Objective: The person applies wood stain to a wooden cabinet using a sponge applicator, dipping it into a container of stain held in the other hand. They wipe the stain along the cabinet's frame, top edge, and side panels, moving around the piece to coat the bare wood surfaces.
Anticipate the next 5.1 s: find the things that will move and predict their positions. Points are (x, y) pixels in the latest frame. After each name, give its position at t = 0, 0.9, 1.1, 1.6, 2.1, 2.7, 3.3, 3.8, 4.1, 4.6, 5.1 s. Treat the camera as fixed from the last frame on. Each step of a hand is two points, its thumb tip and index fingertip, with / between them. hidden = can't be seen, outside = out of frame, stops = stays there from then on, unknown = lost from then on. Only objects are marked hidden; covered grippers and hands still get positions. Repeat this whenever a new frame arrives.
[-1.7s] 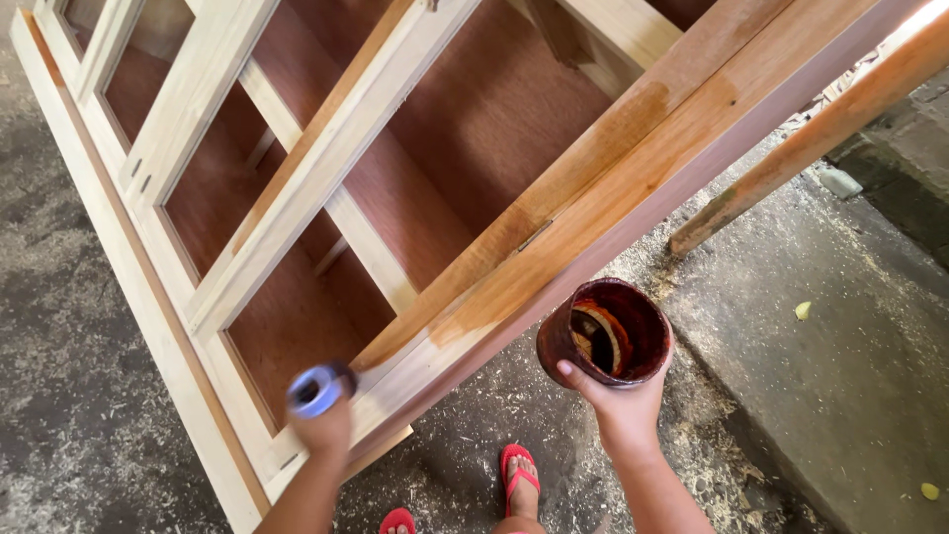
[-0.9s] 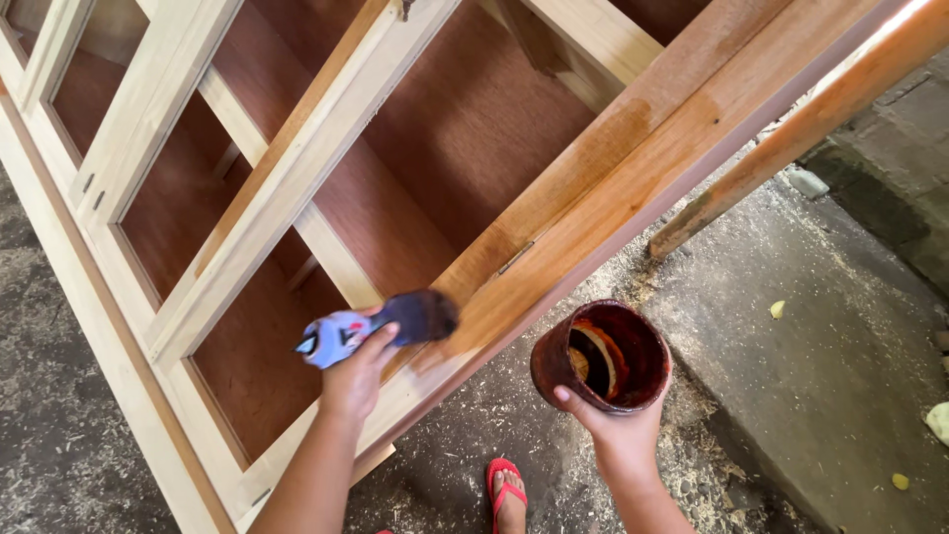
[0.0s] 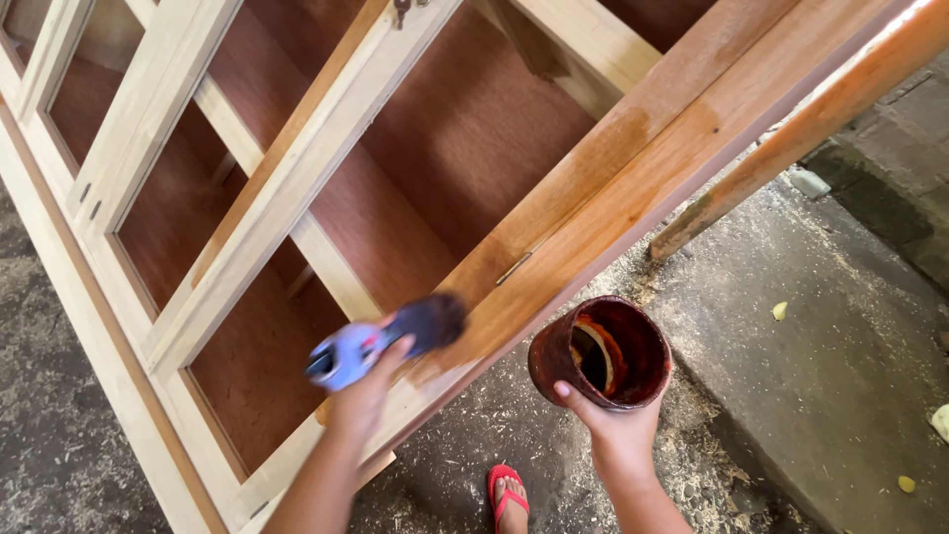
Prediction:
stain brush with blue plastic handle: (385, 340) (461, 238) (450, 259) (652, 21) (470, 207) (436, 270) outside outside (545, 136) (401, 300) (260, 457)
dark red stain container: (602, 356) (625, 345) (628, 341) (679, 318) (674, 315) (677, 296) (782, 216) (706, 274) (652, 348) (590, 392) (538, 421)
left hand: (406, 343)/(391, 325) (482, 244)/(466, 225) (474, 260)/(457, 239) (687, 17)/outside (497, 198)/(484, 180) (466, 243)/(445, 238) outside outside (571, 133)/(552, 123) (424, 292)/(403, 289) (284, 441)/(269, 436)
right hand: (557, 387)/(617, 333) (576, 376)/(656, 322) (578, 369)/(659, 315) (624, 339)/(719, 287) (620, 338)/(718, 294) (619, 314)/(724, 273) (727, 232)/(834, 177) (649, 293)/(748, 258) (595, 368)/(694, 325) (538, 419)/(628, 373) (495, 453)/(574, 404)

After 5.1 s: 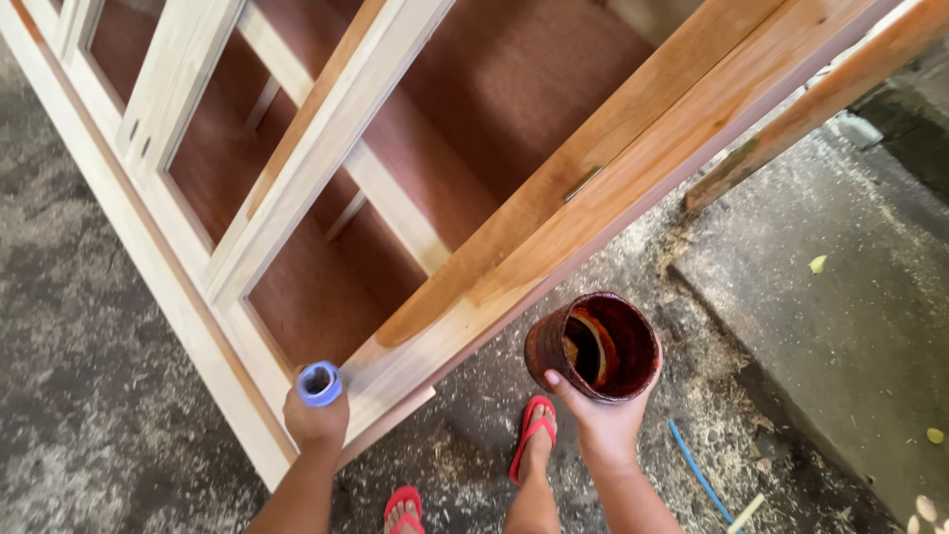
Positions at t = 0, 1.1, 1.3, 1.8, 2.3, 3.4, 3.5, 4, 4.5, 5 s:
stain brush with blue plastic handle: (319, 383) (501, 431) (493, 436) (405, 394) (356, 399) (375, 354) (345, 386) (332, 422) (416, 305) (441, 295)
dark red stain container: (593, 349) (505, 380) (501, 385) (488, 408) (494, 409) (528, 401) (524, 403) (529, 408) (545, 402) (566, 400)
left hand: (340, 369)/(325, 364) (498, 424)/(509, 413) (489, 422)/(499, 413) (414, 396)/(401, 377) (357, 398)/(348, 377) (392, 346)/(375, 332) (365, 376)/(347, 363) (343, 405)/(330, 400) (438, 304)/(419, 288) (456, 291)/(443, 266)
right hand: (550, 377)/(629, 333) (463, 449)/(520, 365) (463, 448)/(518, 368) (452, 453)/(501, 365) (471, 457)/(512, 368) (505, 442)/(554, 366) (502, 445)/(547, 370) (505, 448)/(550, 372) (517, 444)/(571, 367) (536, 438)/(593, 365)

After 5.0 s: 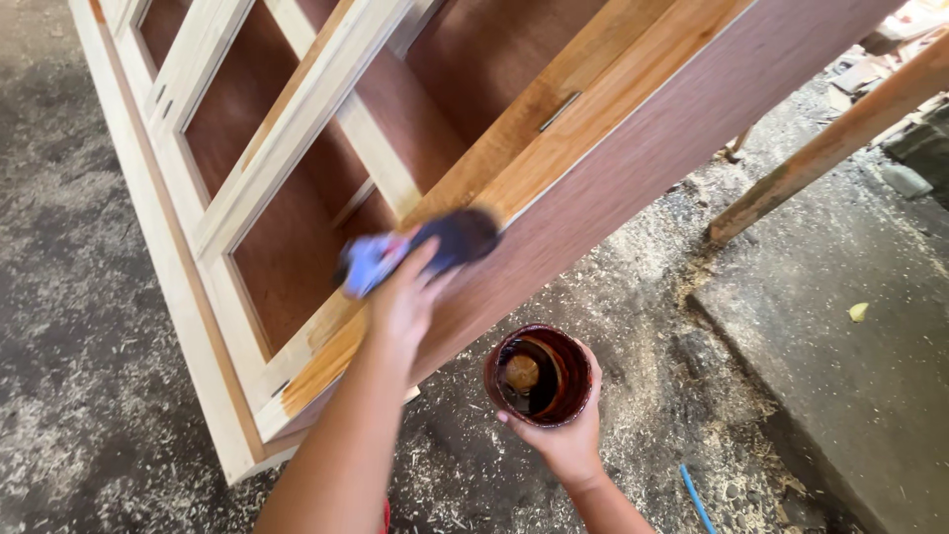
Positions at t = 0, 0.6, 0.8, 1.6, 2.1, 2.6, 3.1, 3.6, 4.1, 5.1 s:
stain brush with blue plastic handle: (415, 251) (404, 237) (328, 318) (325, 397) (307, 427) (238, 439) (233, 455) (270, 451) (291, 425) (293, 431)
dark red stain container: (538, 377) (515, 386) (485, 395) (435, 412) (424, 410) (422, 415) (412, 422) (417, 417) (427, 423) (416, 428)
left hand: (430, 245)/(422, 223) (422, 229)/(407, 215) (346, 304)/(333, 293) (336, 402)/(319, 389) (321, 428)/(300, 414) (251, 428)/(242, 423) (259, 444)/(246, 439) (297, 445)/(284, 425) (304, 436)/(299, 412) (307, 439)/(299, 415)
right hand: (500, 415)/(573, 342) (481, 433)/(548, 348) (454, 440)/(515, 355) (414, 456)/(455, 375) (407, 453)/(442, 372) (402, 460)/(440, 379) (393, 469)/(431, 384) (396, 463)/(438, 378) (407, 470)/(450, 385) (398, 477)/(438, 391)

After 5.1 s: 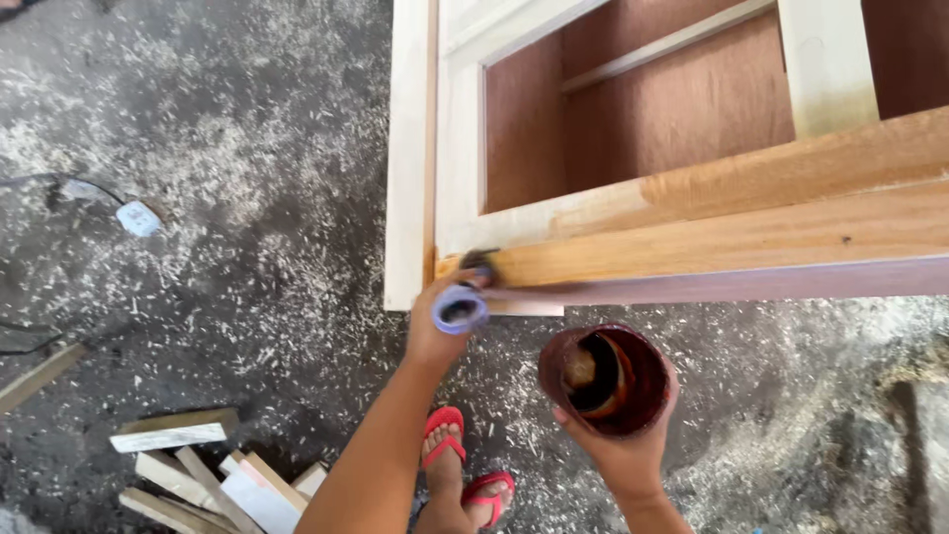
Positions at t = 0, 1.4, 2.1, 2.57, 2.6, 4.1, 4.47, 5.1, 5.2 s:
stain brush with blue plastic handle: (464, 297) (401, 255) (610, 269) (434, 270) (423, 268) (626, 398) (523, 327) (519, 212) (500, 218)
dark red stain container: (605, 380) (642, 368) (671, 384) (670, 394) (668, 393) (651, 402) (648, 385) (656, 371) (650, 365)
left hand: (473, 313)/(478, 285) (431, 254)/(414, 241) (646, 272)/(636, 250) (458, 257)/(441, 244) (443, 257)/(424, 243) (647, 435)/(667, 400) (524, 322)/(528, 299) (535, 204)/(530, 183) (524, 211)/(516, 191)
right hand: (561, 416)/(651, 357) (591, 398)/(687, 338) (617, 415)/(727, 360) (617, 421)/(725, 369) (616, 422)/(724, 369) (585, 434)/(692, 366) (588, 422)/(697, 345) (602, 408)/(702, 338) (597, 401)/(696, 332)

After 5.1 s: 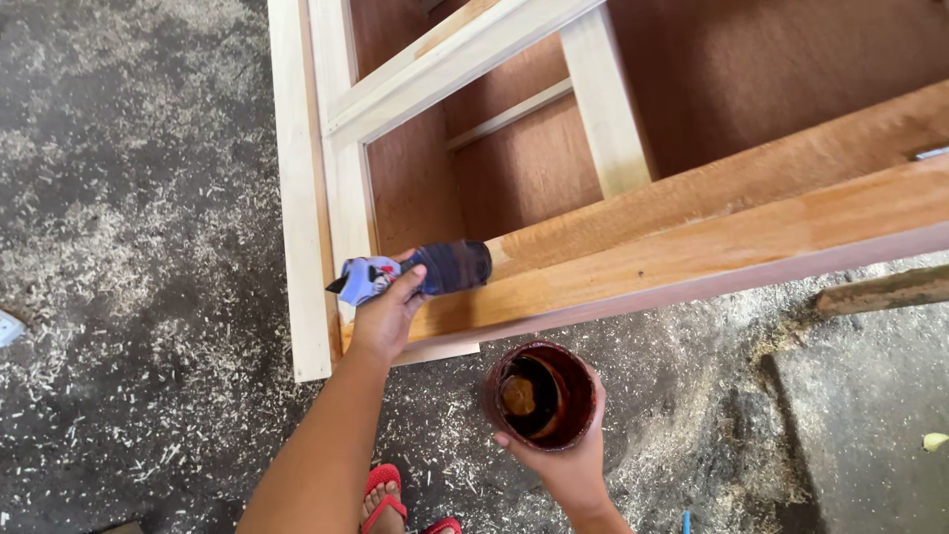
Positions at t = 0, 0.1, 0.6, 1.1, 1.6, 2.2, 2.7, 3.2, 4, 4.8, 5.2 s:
stain brush with blue plastic handle: (409, 273) (393, 279) (316, 322) (474, 274) (308, 308) (378, 278) (373, 310) (371, 355) (325, 287) (318, 341) (296, 330)
dark red stain container: (540, 396) (535, 392) (526, 375) (531, 373) (532, 387) (504, 391) (510, 387) (512, 387) (516, 392) (510, 391) (510, 397)
left hand: (421, 265)/(416, 245) (414, 271)/(405, 253) (331, 304)/(322, 292) (502, 276)/(491, 259) (330, 313)/(324, 293) (392, 304)/(399, 287) (379, 323)/(378, 306) (396, 359)/(391, 337) (340, 282)/(335, 267) (339, 337)/(326, 329) (337, 320)/(324, 306)
right hand: (499, 439)/(572, 360) (495, 433)/(567, 356) (488, 415)/(561, 341) (497, 415)/(558, 336) (499, 429)/(564, 350) (470, 437)/(534, 356) (475, 430)/(543, 349) (477, 433)/(545, 352) (481, 435)/(549, 353) (473, 434)/(541, 353) (473, 442)/(543, 357)

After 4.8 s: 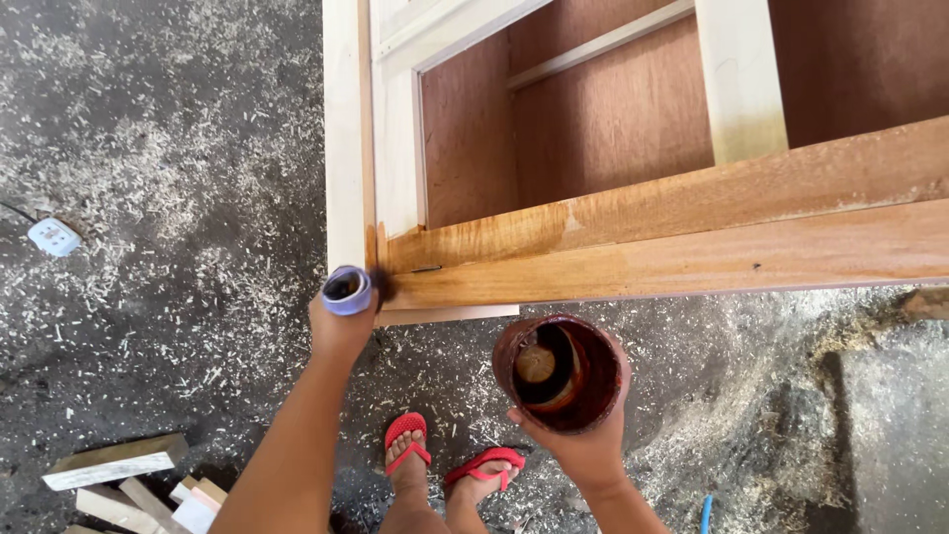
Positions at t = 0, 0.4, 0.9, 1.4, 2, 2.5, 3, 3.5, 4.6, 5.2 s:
stain brush with blue plastic handle: (354, 288) (333, 275) (427, 245) (507, 224) (489, 219) (390, 243) (616, 166) (519, 220) (634, 206) (575, 227)
dark red stain container: (558, 372) (556, 379) (584, 383) (640, 393) (651, 401) (637, 383) (671, 404) (709, 405) (698, 401) (700, 423)
left hand: (376, 286)/(363, 276) (375, 269)/(363, 253) (453, 239)/(436, 225) (528, 222)/(521, 198) (514, 227)/(506, 197) (420, 234)/(409, 214) (672, 169)/(661, 140) (557, 203)/(543, 188) (677, 220)/(685, 181) (601, 241)/(605, 208)
right hand: (512, 412)/(598, 335) (511, 421)/(599, 340) (535, 424)/(636, 346) (581, 432)/(696, 355) (588, 433)/(714, 370) (575, 417)/(699, 352) (595, 429)/(744, 378) (636, 424)/(782, 388) (626, 406)/(773, 405) (622, 415)/(773, 440)

